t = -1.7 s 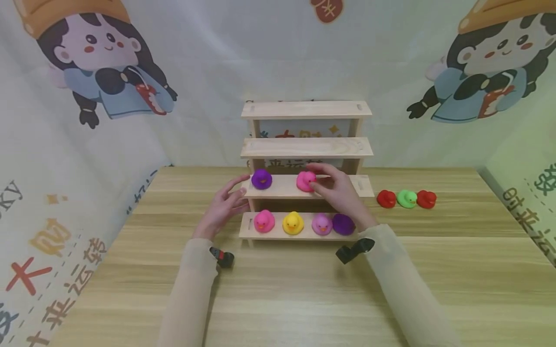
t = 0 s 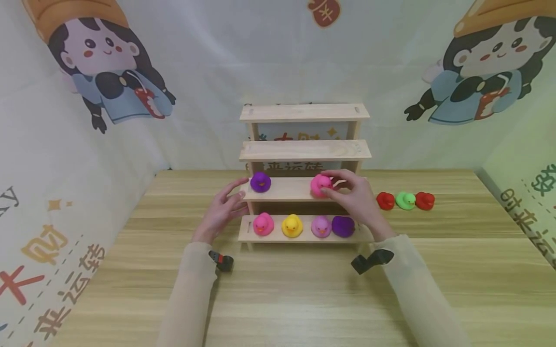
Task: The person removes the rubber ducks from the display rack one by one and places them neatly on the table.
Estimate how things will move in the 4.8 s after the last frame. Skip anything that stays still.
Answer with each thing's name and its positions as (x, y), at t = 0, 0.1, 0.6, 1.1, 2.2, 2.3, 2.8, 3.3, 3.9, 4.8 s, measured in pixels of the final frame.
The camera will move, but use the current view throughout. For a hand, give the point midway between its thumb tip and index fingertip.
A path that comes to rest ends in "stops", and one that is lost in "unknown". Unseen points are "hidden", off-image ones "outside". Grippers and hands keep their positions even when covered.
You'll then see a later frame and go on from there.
pink rubber duck: (321, 186) (322, 186) (339, 187) (359, 188) (390, 197) (392, 198) (396, 209) (395, 216) stops
right hand: (312, 181) (314, 181) (329, 183) (347, 183) (378, 192) (380, 194) (384, 204) (383, 211) (382, 214) (381, 205)

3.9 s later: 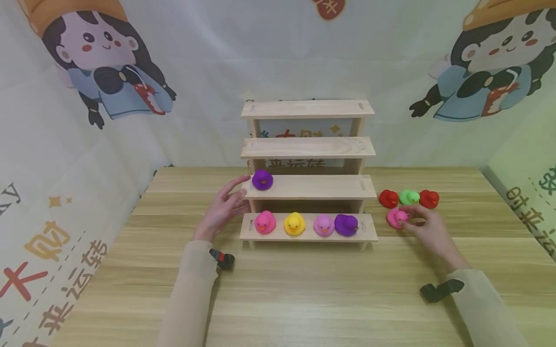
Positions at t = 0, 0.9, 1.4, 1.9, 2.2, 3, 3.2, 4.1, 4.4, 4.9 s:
right hand: (385, 213) (384, 203) (372, 196) (358, 190) (348, 189) (318, 187) (311, 186) (274, 179) (264, 178) (257, 177)

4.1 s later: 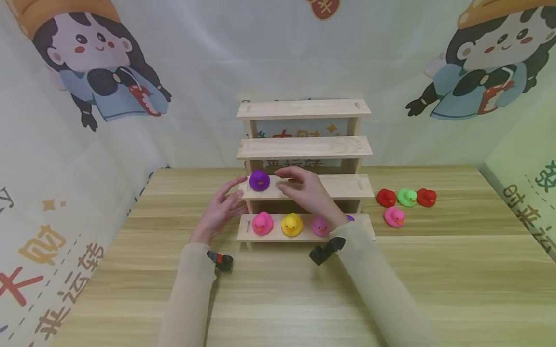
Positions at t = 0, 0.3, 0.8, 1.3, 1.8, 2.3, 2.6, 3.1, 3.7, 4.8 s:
dark purple rubber duck: (259, 180) (259, 180) (259, 182) (260, 185) (265, 187) (272, 188) (277, 188) (290, 188) (312, 189) (346, 187)
right hand: (271, 180) (261, 178) (254, 178) (254, 181) (259, 183) (266, 184) (272, 184) (284, 184) (306, 185) (339, 182)

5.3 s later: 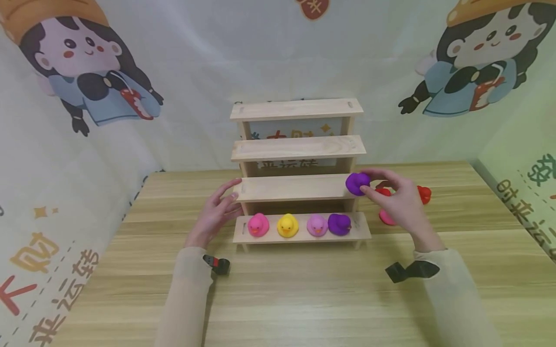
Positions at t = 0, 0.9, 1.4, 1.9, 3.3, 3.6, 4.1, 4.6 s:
dark purple rubber duck: (358, 183) (397, 195) (406, 203) (415, 210) stops
left hand: (236, 185) (236, 185) (236, 185) (236, 185) (223, 186) (226, 200) (232, 215) (235, 224)
right hand: (349, 180) (385, 190) (395, 199) (402, 206) (399, 206) (394, 202) (379, 206) (359, 208)

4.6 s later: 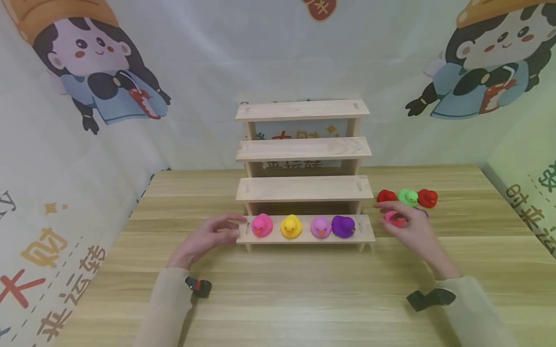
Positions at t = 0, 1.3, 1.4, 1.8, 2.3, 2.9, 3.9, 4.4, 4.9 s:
dark purple rubber duck: (343, 227) (344, 225) (343, 225) (348, 226) (362, 225) (384, 223) (419, 214) (437, 207) (441, 211)
right hand: (363, 210) (335, 222) (335, 222) (339, 222) (353, 221) (374, 219) (409, 210) (424, 204) (427, 208)

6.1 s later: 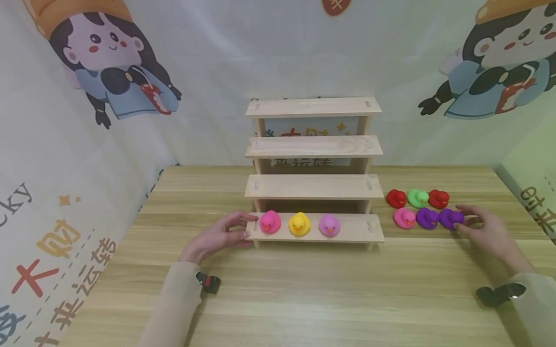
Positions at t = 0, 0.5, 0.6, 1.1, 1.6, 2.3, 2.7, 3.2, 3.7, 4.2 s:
lilac rubber duck: (329, 226) (329, 226) (329, 226) (329, 226) (329, 226) (329, 226) (329, 226) (329, 226) (329, 226) (343, 224)
right hand: (436, 213) (434, 202) (428, 201) (395, 206) (372, 211) (344, 215) (334, 217) (319, 222) (319, 223) (334, 222)

